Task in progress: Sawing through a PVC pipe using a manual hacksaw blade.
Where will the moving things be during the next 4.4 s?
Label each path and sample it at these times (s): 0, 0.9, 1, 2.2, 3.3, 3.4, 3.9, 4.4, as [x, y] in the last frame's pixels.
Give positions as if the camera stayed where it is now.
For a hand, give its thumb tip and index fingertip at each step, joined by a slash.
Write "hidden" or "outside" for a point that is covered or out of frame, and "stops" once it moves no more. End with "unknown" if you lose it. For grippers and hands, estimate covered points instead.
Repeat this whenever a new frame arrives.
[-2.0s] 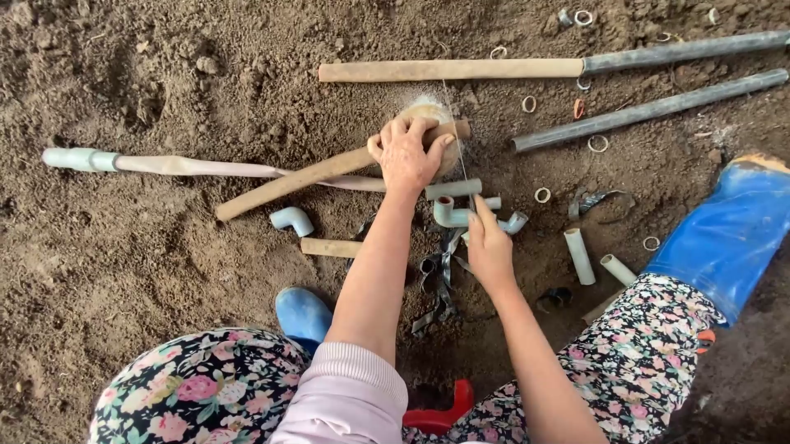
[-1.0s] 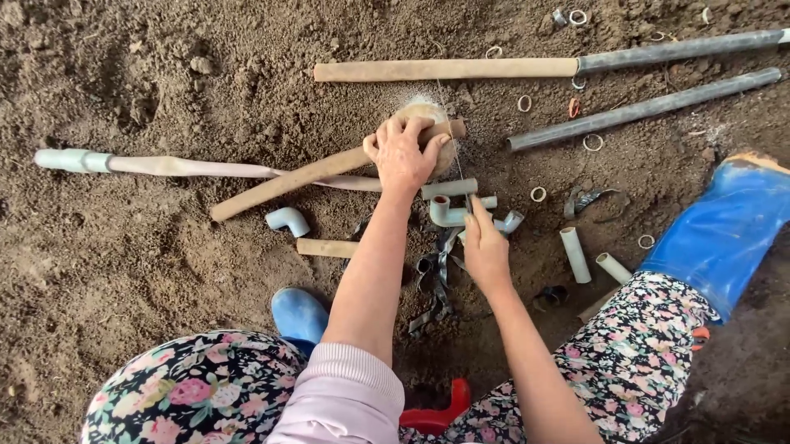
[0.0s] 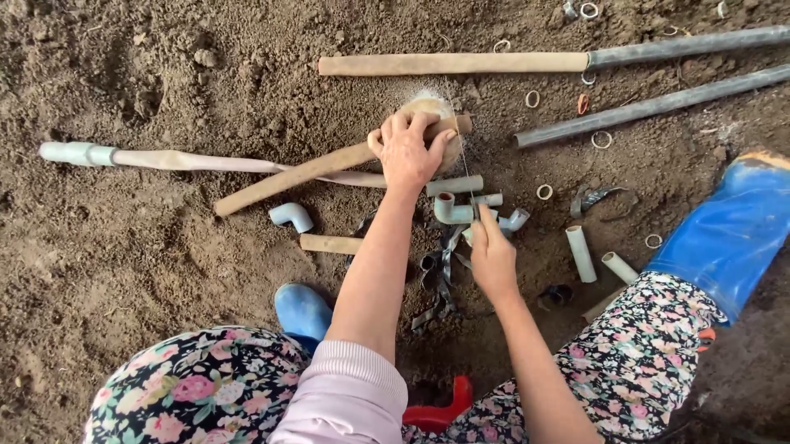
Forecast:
thin hacksaw blade: [463, 150] [460, 133] [462, 142] [471, 167] [465, 161] [462, 142] stops
right hand: [477, 225]/[481, 206] [474, 199]/[478, 179] [475, 214]/[479, 194] [490, 236]/[490, 220] [479, 230]/[482, 212] [475, 212]/[479, 196] stops

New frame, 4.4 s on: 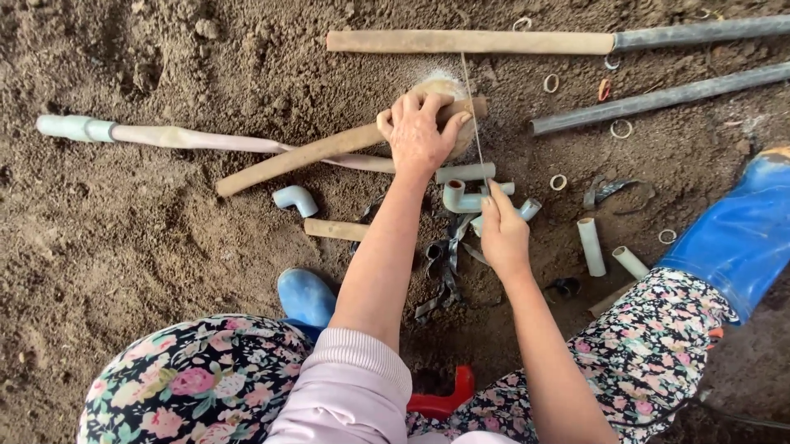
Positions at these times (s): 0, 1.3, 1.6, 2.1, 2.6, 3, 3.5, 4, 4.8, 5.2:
thin hacksaw blade: [475, 125] [481, 137] [476, 109] [474, 110] [475, 112] [475, 105] [473, 108] [473, 110] [476, 120] [479, 133]
right hand: [488, 201]/[491, 183] [494, 213]/[498, 196] [488, 171]/[492, 153] [482, 173]/[488, 154] [486, 178]/[490, 158] [485, 164]/[490, 147] [481, 171]/[487, 153] [482, 171]/[488, 151] [485, 194]/[493, 177] [487, 212]/[495, 194]

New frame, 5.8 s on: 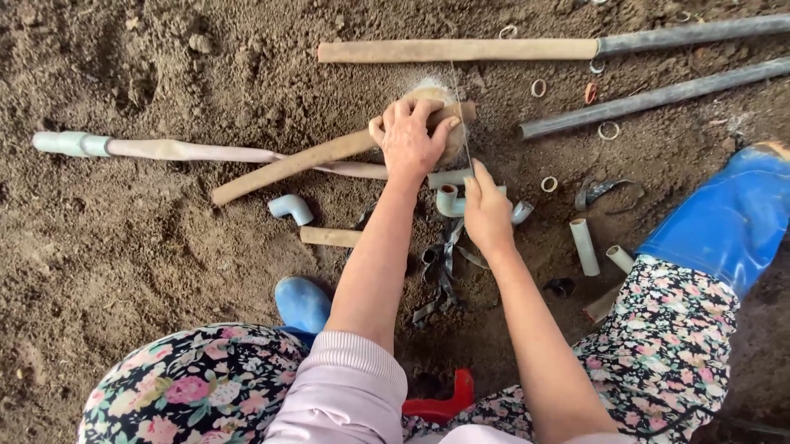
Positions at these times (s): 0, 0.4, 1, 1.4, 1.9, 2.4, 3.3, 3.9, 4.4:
right hand: [468, 179]/[476, 162] [476, 201]/[480, 183] [476, 196]/[480, 181] [476, 185]/[477, 166] [479, 181]/[478, 163] [478, 183]/[480, 166] [480, 206]/[483, 190] [468, 179]/[473, 162] [471, 176]/[475, 159]

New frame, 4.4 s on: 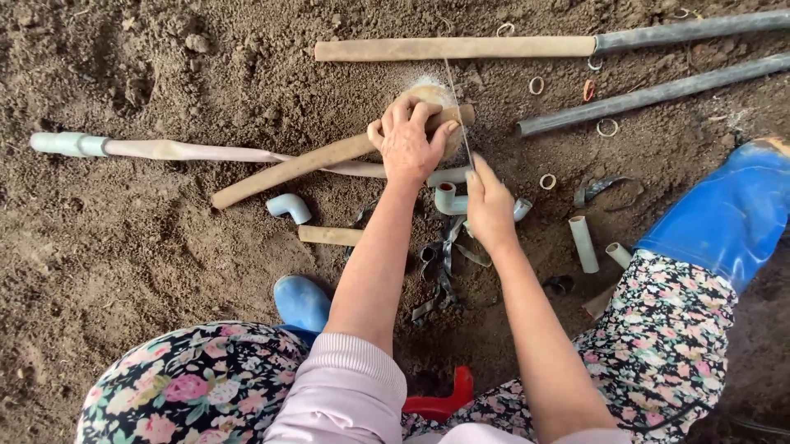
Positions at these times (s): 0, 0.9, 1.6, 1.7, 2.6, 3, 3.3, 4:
thin hacksaw blade: [459, 115] [464, 125] [464, 117] [467, 138] [466, 123] stops
right hand: [471, 174]/[475, 156] [472, 196]/[480, 179] [475, 184]/[479, 163] [479, 217]/[483, 197] [476, 196]/[482, 176] [473, 174]/[479, 155] [477, 198]/[483, 178] [475, 190]/[480, 168]

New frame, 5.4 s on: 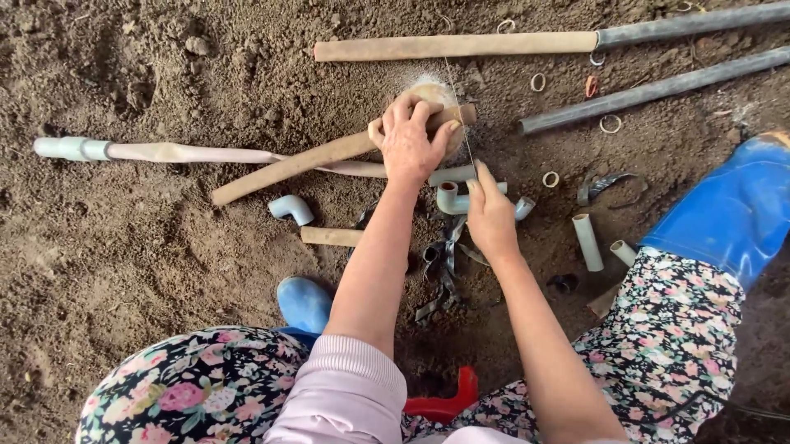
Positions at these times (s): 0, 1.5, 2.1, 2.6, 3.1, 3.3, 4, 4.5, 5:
thin hacksaw blade: [460, 118] [462, 130] [463, 129] [462, 137] [463, 139] [459, 117] [459, 122] [459, 127] [462, 136]
right hand: [473, 183]/[478, 163] [485, 202]/[482, 190] [479, 197]/[479, 184] [476, 206]/[478, 191] [478, 211]/[481, 196] [470, 176]/[474, 163] [473, 190]/[477, 179] [473, 199]/[476, 185] [477, 212]/[479, 197]

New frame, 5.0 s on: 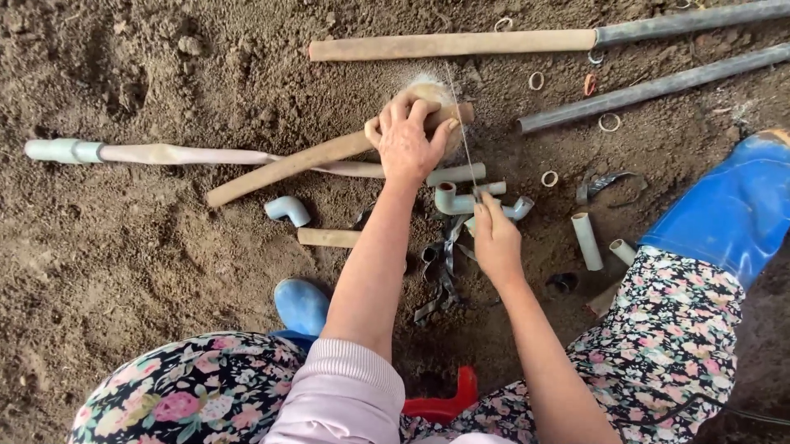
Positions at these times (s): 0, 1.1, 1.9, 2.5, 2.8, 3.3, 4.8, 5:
thin hacksaw blade: [464, 134] [463, 128] [487, 130] [501, 100] [495, 135] [491, 155] [468, 119] [465, 112]
curved tan PVC pipe: [339, 148] [338, 138] [356, 132] [337, 114] [336, 138] [334, 149] [328, 136] [329, 135]
left hand: [454, 124]/[434, 113] [457, 118]/[438, 103] [447, 113]/[438, 88] [479, 139]/[493, 115] [443, 132]/[433, 111] [459, 133]/[451, 109] [455, 109]/[439, 97] [455, 110]/[439, 98]
right hand: [479, 212]/[481, 196] [476, 203]/[476, 187] [498, 198]/[500, 187] [517, 152]/[518, 144] [506, 187]/[508, 173] [503, 237]/[504, 217] [479, 190]/[487, 177] [474, 180]/[481, 166]

